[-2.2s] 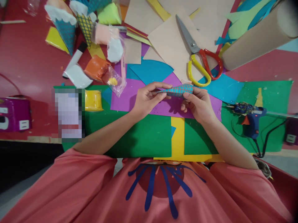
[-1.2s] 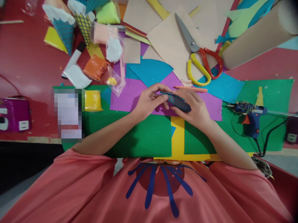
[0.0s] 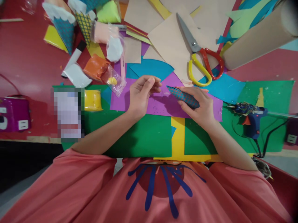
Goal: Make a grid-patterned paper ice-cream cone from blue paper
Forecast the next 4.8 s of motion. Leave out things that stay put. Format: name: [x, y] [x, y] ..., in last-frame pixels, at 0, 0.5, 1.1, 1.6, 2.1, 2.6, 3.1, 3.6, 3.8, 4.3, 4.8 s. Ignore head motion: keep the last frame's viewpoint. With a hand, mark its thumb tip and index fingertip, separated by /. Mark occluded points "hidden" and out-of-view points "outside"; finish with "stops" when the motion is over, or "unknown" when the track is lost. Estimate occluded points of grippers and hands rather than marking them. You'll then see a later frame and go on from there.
blue grid-patterned paper cone: [184, 97] [183, 98] [179, 99] [179, 103] [175, 100] [173, 101] [180, 102] [180, 106] [181, 106] [181, 108] [181, 111]
left hand: [156, 77]/[158, 82] [167, 92]/[167, 82] [169, 94]/[169, 90] [172, 99]/[173, 94] [172, 100]/[174, 95] [172, 103]/[173, 99] [171, 102]/[171, 100] [174, 109]/[176, 106] [174, 107]/[175, 104] [171, 103]/[174, 94] [171, 99]/[170, 99]
right hand: [179, 101]/[177, 90] [178, 104]/[175, 91] [177, 107]/[179, 88] [176, 108]/[171, 103] [176, 107]/[171, 105] [177, 108]/[171, 106] [192, 95]/[190, 91] [175, 110]/[172, 100] [177, 106]/[173, 102] [178, 103]/[174, 102] [178, 106]/[171, 101]

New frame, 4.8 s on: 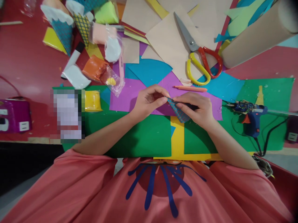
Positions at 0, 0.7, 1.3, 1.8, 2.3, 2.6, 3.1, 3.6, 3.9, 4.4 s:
blue grid-patterned paper cone: [180, 110] [182, 116] [177, 111] [179, 111] [180, 106] [178, 102] [176, 102] [175, 102] [175, 102] [176, 105]
left hand: [169, 98]/[168, 98] [161, 98]/[163, 98] [169, 94]/[160, 106] [170, 97]/[160, 108] [170, 96]/[159, 106] [171, 97]/[166, 102] [176, 105]/[171, 99] [172, 104]/[171, 101] stops

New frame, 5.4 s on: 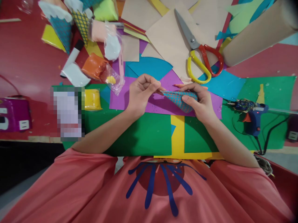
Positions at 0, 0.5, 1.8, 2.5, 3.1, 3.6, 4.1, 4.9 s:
blue grid-patterned paper cone: [180, 99] [180, 99] [179, 91] [184, 99] [183, 98] [184, 97] [183, 98] [186, 96]
left hand: [161, 80]/[154, 85] [159, 82]/[153, 84] [168, 96]/[171, 89] [173, 104]/[175, 99] [172, 104]/[175, 99] [172, 105]/[181, 102] [163, 87]/[163, 90] [158, 82]/[160, 95]
right hand: [180, 96]/[179, 91] [180, 98]/[179, 92] [180, 97]/[179, 92] [173, 103]/[176, 85] [173, 103]/[176, 85] [177, 100]/[174, 87] [181, 96]/[178, 86] [187, 94]/[181, 87]

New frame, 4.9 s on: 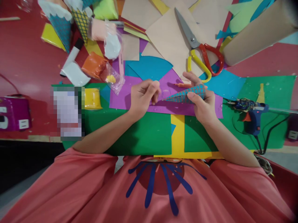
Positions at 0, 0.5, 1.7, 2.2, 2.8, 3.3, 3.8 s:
blue grid-patterned paper cone: [186, 95] [175, 96] [163, 124] [162, 124] [171, 105] [173, 104] [174, 102]
left hand: [159, 81]/[160, 94] [174, 101]/[177, 85] [180, 120]/[175, 120] [180, 118]/[174, 119] [170, 98]/[173, 96] [177, 107]/[175, 96] [175, 101]/[172, 94]
right hand: [187, 93]/[181, 86] [187, 89]/[171, 81] [177, 98]/[174, 103] [194, 84]/[189, 97] [174, 99]/[175, 99] [177, 99]/[175, 101] [178, 94]/[177, 99]

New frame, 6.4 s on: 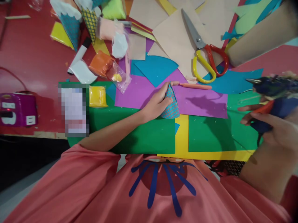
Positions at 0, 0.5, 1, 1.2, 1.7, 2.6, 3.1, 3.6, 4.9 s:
blue grid-patterned paper cone: [171, 104] [170, 103] [169, 102] [169, 102] [169, 102] [168, 101] hidden hidden [164, 95]
blue hot glue gun: [279, 98] [212, 87] [205, 93] [204, 94] [204, 94] stops
right hand: [239, 109]/[249, 102] [200, 95]/[199, 97] [189, 100]/[197, 99] [189, 100]/[193, 96] [189, 102]/[188, 96] [188, 104]/[187, 97] [188, 104]/[186, 97] [188, 105]/[187, 99] [190, 104]/[188, 96]

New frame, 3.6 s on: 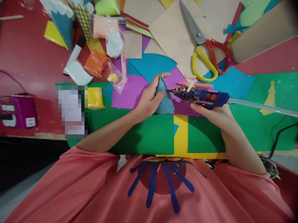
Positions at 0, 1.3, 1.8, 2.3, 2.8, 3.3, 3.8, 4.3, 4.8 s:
blue grid-patterned paper cone: hidden [162, 95] [164, 100] [165, 101] [164, 99] [170, 96] [172, 96] stops
blue hot glue gun: [203, 97] [204, 97] [220, 102] [241, 108] [265, 115] stops

